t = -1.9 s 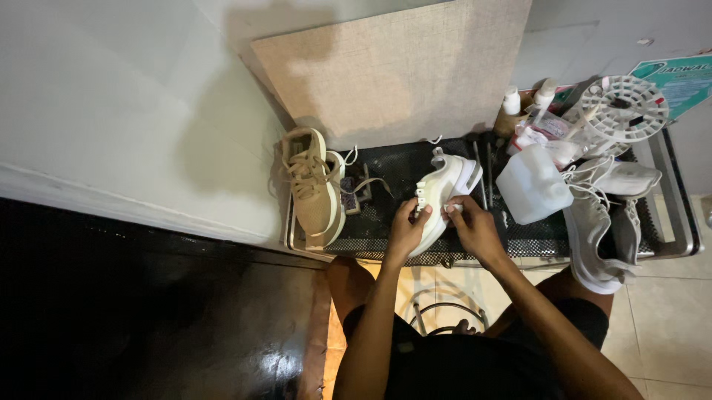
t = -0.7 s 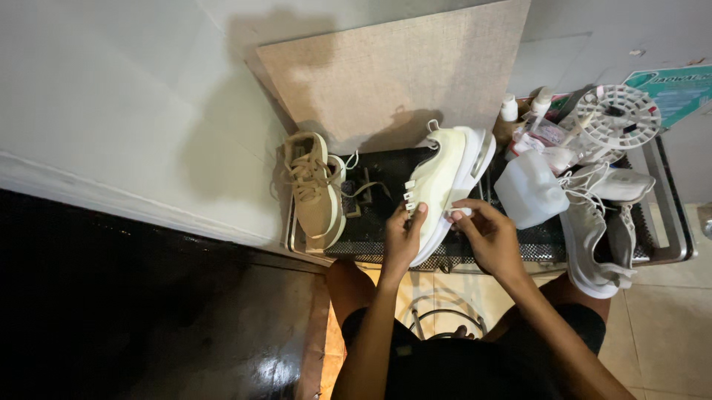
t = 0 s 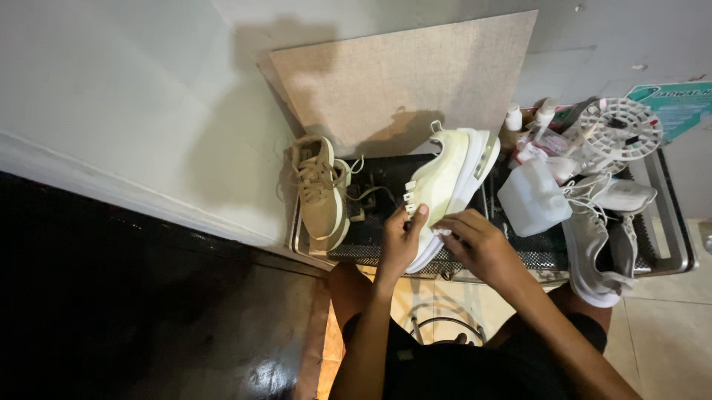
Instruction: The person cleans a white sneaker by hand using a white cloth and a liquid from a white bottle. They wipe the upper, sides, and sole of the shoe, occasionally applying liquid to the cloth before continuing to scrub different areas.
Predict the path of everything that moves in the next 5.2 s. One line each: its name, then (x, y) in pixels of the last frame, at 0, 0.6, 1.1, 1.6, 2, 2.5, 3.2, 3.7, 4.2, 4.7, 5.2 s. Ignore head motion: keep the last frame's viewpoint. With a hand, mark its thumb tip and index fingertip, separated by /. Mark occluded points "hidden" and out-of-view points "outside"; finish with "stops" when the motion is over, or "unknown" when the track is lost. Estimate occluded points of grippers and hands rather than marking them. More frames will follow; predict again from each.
white sneaker with air-cushion sole: (449, 189) (427, 197) (436, 191) (447, 194) (445, 196) stops
small white cloth: (442, 231) (441, 222) (439, 230) (443, 223) (439, 214) (440, 212) (440, 224) (445, 224) (448, 208) (454, 204) (457, 195)
left hand: (428, 203)/(427, 229) (424, 212)/(421, 202) (412, 192)/(415, 188) (420, 193)/(422, 183) (416, 192)/(426, 192) (420, 192)/(427, 197) (418, 191)/(427, 196) (417, 189)/(423, 185) (422, 190)/(427, 189) stops
right hand: (442, 234)/(435, 226) (442, 227)/(437, 221) (441, 234)/(436, 227) (449, 231)/(443, 222) (443, 220)/(436, 210) (447, 219)/(439, 208) (443, 228)/(433, 217) (446, 227)/(437, 220) (451, 213)/(447, 205) (456, 210)/(455, 201) (461, 202)/(456, 191)

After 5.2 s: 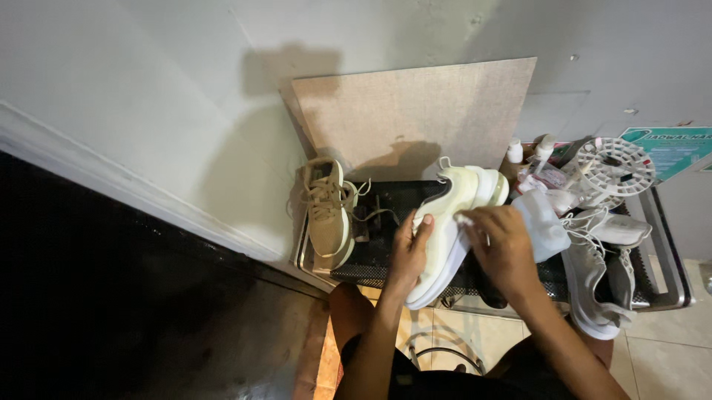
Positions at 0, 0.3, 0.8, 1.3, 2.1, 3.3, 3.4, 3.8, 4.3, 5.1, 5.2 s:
white sneaker with air-cushion sole: (449, 224) (449, 226) (448, 228) (448, 227) (444, 229) (444, 234) (444, 236) (446, 229) (439, 220) (424, 218) (423, 218)
small white cloth: (462, 219) (464, 219) (466, 219) (461, 221) (447, 235) (444, 253) (448, 246) (466, 227) (454, 229) (453, 243) (456, 247)
left hand: (428, 213)/(435, 213) (428, 215)/(434, 216) (431, 218)/(437, 221) (431, 215)/(439, 220) (423, 215)/(431, 213) (426, 216)/(432, 213) (426, 218)/(431, 215) (422, 217)/(426, 211) (417, 223)/(418, 213) (418, 213)/(424, 228) (417, 212)/(423, 223)
right hand: (466, 226)/(461, 216) (465, 225)/(463, 217) (463, 222)/(465, 218) (458, 224)/(458, 220) (446, 240)/(444, 231) (453, 262)/(445, 261) (457, 258)/(447, 256) (462, 233)/(465, 225) (455, 235)/(455, 227) (452, 249)/(450, 246) (454, 254)/(452, 249)

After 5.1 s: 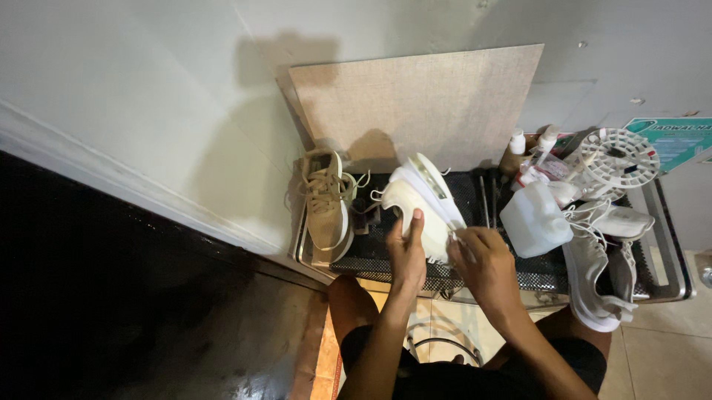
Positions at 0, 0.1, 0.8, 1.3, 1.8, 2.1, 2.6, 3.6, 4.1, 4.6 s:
white sneaker with air-cushion sole: (427, 211) (426, 211) (437, 219) (442, 231) (436, 224) (433, 225) (435, 228) (445, 234) (454, 239) (457, 247)
small white cloth: (456, 237) (458, 241) (452, 229) (482, 209) (484, 211) (480, 210) (471, 220) (480, 229) (564, 224) (566, 225)
left hand: (420, 206)/(426, 222) (420, 205)/(425, 217) (434, 218)/(440, 233) (418, 207)/(422, 223) (405, 194)/(415, 201) (400, 194)/(408, 197) (411, 202)/(419, 210) (428, 212)/(430, 230) (435, 216)/(438, 233) (441, 223)/(444, 239)
right hand: (454, 242)/(453, 239) (456, 248)/(455, 243) (451, 234)/(448, 231) (484, 214)/(485, 201) (486, 210)/(485, 203) (480, 213)/(482, 202) (471, 222)/(472, 211) (476, 227)/(475, 222) (561, 226)/(562, 217) (567, 228)/(564, 223)

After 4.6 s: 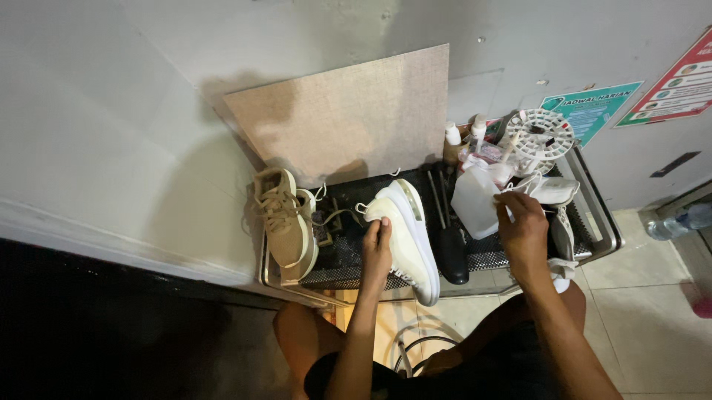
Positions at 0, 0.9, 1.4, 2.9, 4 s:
white sneaker with air-cushion sole: (405, 238) (410, 238) (408, 239) (388, 243) (397, 236)
small white cloth: (497, 200) hidden hidden hidden (428, 211)
left hand: (386, 217)/(393, 233) (392, 218)/(398, 234) (388, 222)/(393, 237) (368, 222)/(377, 235) (387, 214)/(389, 232)
right hand: (499, 203)/(495, 198) (489, 209)/(499, 201) (471, 217)/(500, 201) (476, 207)/(506, 188) (422, 217)/(427, 207)

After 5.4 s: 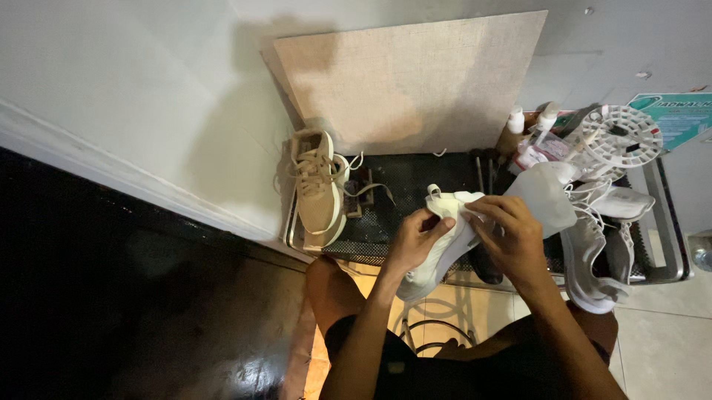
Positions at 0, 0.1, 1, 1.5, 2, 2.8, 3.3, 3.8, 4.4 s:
white sneaker with air-cushion sole: (443, 240) (443, 237) (443, 206) stops
small white cloth: (467, 211) (467, 211) (462, 212) (457, 213) (454, 220) (457, 213) (457, 209) (463, 212) (461, 218)
left hand: (455, 218)/(452, 224) (456, 221)/(453, 223) (447, 217)/(450, 214) (440, 218)/(445, 210) (436, 219)/(441, 213) (441, 216)/(444, 209) (446, 215)/(445, 209) (443, 217)/(443, 209) (447, 219)/(448, 213)
right hand: (470, 216)/(467, 207) (471, 215)/(466, 208) (463, 210)/(464, 208) (457, 216)/(455, 212) (449, 217)/(447, 213) (456, 215)/(453, 210) (458, 212)/(455, 206) (456, 212)/(457, 209) (456, 216)/(454, 213)

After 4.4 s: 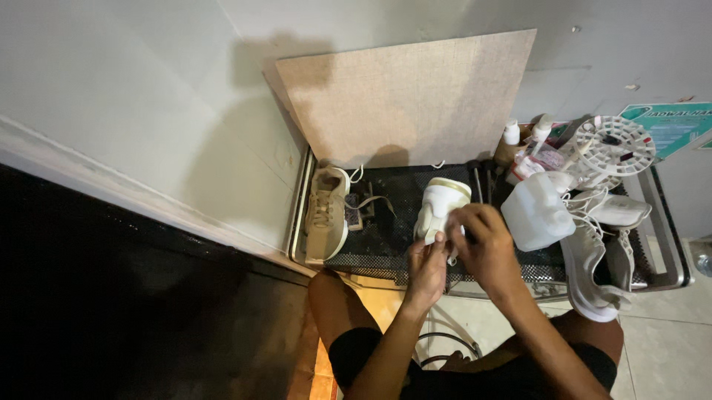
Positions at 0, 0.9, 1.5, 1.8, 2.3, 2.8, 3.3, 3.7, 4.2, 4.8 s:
small white cloth: (458, 227) (455, 229) (457, 223) (458, 234) (455, 235) (457, 232) (479, 209) (458, 221) (455, 225) (460, 222)
left hand: (445, 228)/(446, 222) (441, 225)/(447, 223) (444, 226)/(448, 223) (435, 226)/(443, 223) (431, 225)/(442, 221) (440, 230)/(447, 225) (435, 228)/(436, 217) (436, 222)/(430, 216) (439, 225)/(438, 222) (440, 227)/(437, 217)
right hand: (454, 225)/(451, 221) (450, 225)/(447, 221) (454, 220)/(453, 219) (447, 232)/(444, 227) (446, 237)/(444, 226) (446, 231)/(445, 223) (471, 213)/(470, 208) (449, 223)/(451, 218) (451, 225)/(448, 220) (458, 222)/(457, 220)

